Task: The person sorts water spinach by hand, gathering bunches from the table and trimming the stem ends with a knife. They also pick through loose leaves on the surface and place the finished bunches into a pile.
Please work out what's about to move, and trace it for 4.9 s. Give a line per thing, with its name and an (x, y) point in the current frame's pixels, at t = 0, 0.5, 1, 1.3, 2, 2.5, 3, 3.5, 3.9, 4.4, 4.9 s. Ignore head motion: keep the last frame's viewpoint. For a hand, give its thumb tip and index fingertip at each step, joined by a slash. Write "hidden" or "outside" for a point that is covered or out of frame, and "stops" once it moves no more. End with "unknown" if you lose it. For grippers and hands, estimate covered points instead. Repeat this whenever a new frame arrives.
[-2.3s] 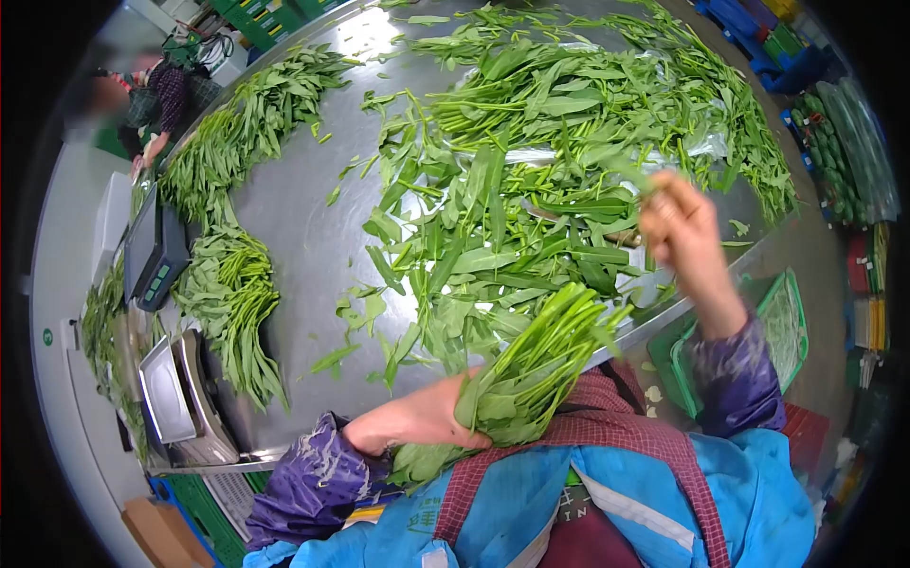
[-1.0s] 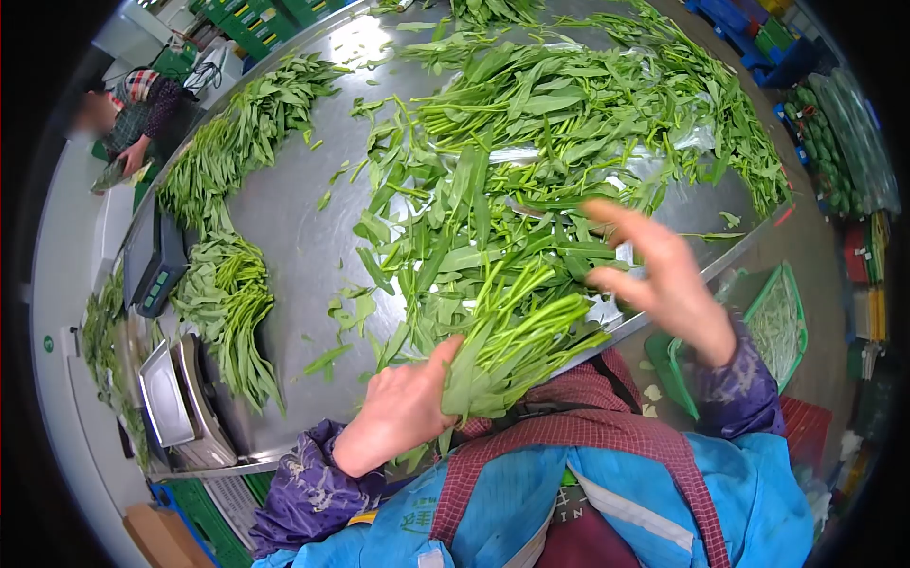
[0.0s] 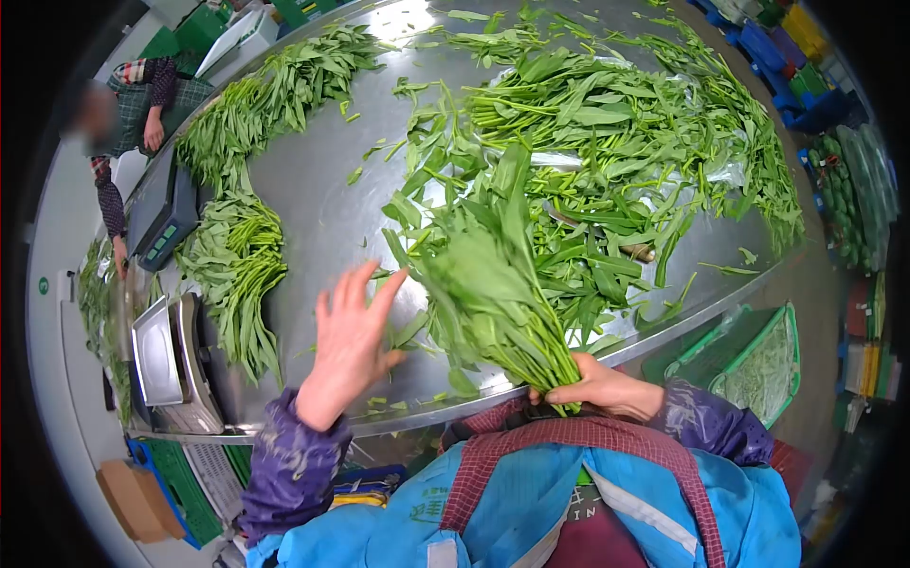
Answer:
bunch of water spinach: (498, 298) (481, 272) (503, 276) (496, 272) (456, 289) (429, 283) (239, 242) (239, 260) stops
bunch of water spinach: (562, 105) (562, 105) (562, 105) (562, 105) (562, 105) (562, 105) (562, 105) (562, 105) (559, 100) (570, 96) (613, 26)
left hand: (402, 353)/(414, 286) (474, 342)/(497, 330) (522, 353)/(536, 338) (528, 339)/(553, 337) (374, 325)/(372, 296) (340, 306)/(335, 274) (236, 256)/(239, 247) (290, 246)/(312, 233) (383, 227)/(389, 217) (505, 175)/(506, 144) (503, 161)/(479, 126)
right hand: (544, 403)/(528, 377) (545, 314)/(521, 324) (551, 334)/(519, 354) (535, 334)/(535, 374) (540, 364)/(531, 378) (542, 362)/(534, 374) (553, 354)/(543, 363) (559, 163)/(556, 131) (534, 130)/(496, 78) (541, 109)/(508, 78) (604, 1)/outside

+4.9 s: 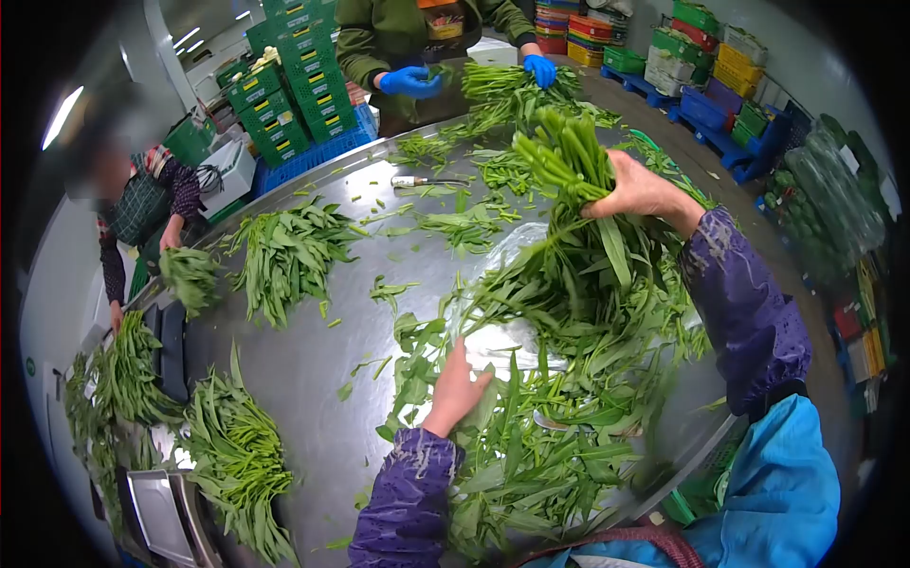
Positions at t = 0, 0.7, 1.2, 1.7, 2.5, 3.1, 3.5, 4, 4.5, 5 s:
bunch of water spinach: (590, 220) (475, 462) (421, 545) outside (472, 555) outside (460, 555) (483, 548) (496, 557) (481, 554)
curved knife with wooden handle: (576, 429) (576, 429) (576, 429) (576, 429) (576, 429) (576, 429) (603, 418) (540, 480) (573, 445) (603, 442)
left hand: (490, 376)/(462, 339) (527, 472)/(502, 423) (291, 540)/(297, 521) (267, 552)/(274, 542) (438, 536)/(449, 499) (373, 537)/(404, 516) (439, 528)/(456, 490) (486, 524)/(495, 503) (503, 542)/(518, 516) (503, 521)/(498, 499)
right hand: (587, 214)/(566, 167) (508, 500)/(507, 401) (579, 492)/(586, 464) (553, 527)/(556, 503) (540, 528)/(533, 522) (578, 527)/(580, 519) (619, 443)/(620, 430) (574, 497)/(575, 478) (586, 475)/(585, 456) (627, 464)/(626, 440)

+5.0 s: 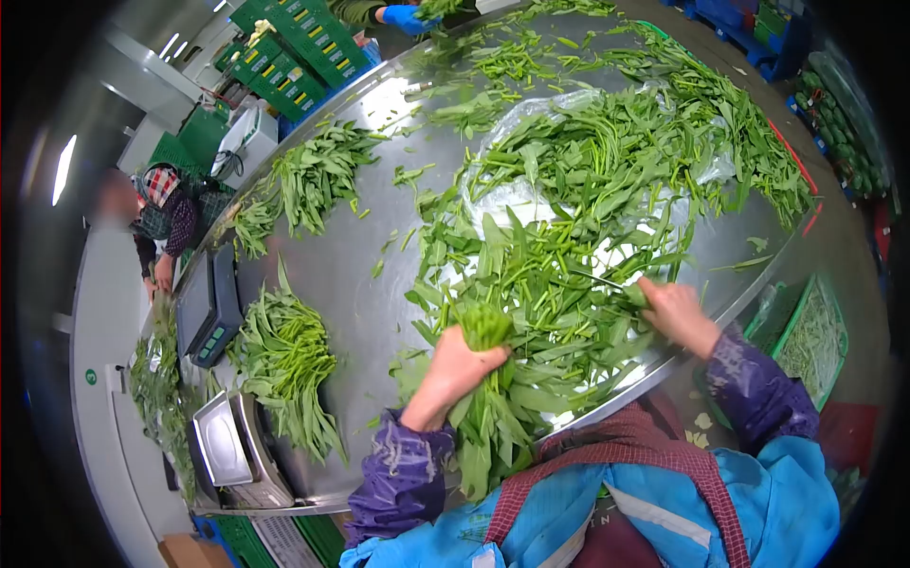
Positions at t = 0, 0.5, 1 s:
bunch of water spinach: (493, 398) (486, 309) (525, 305)
curved knife with wooden handle: (619, 288) (654, 298) (654, 298)
left hand: (505, 347)/(503, 327) (491, 233)/(482, 222) (519, 359)/(507, 330)
right hand: (647, 314)/(642, 285) (503, 370)/(509, 270) (529, 324)/(520, 294)

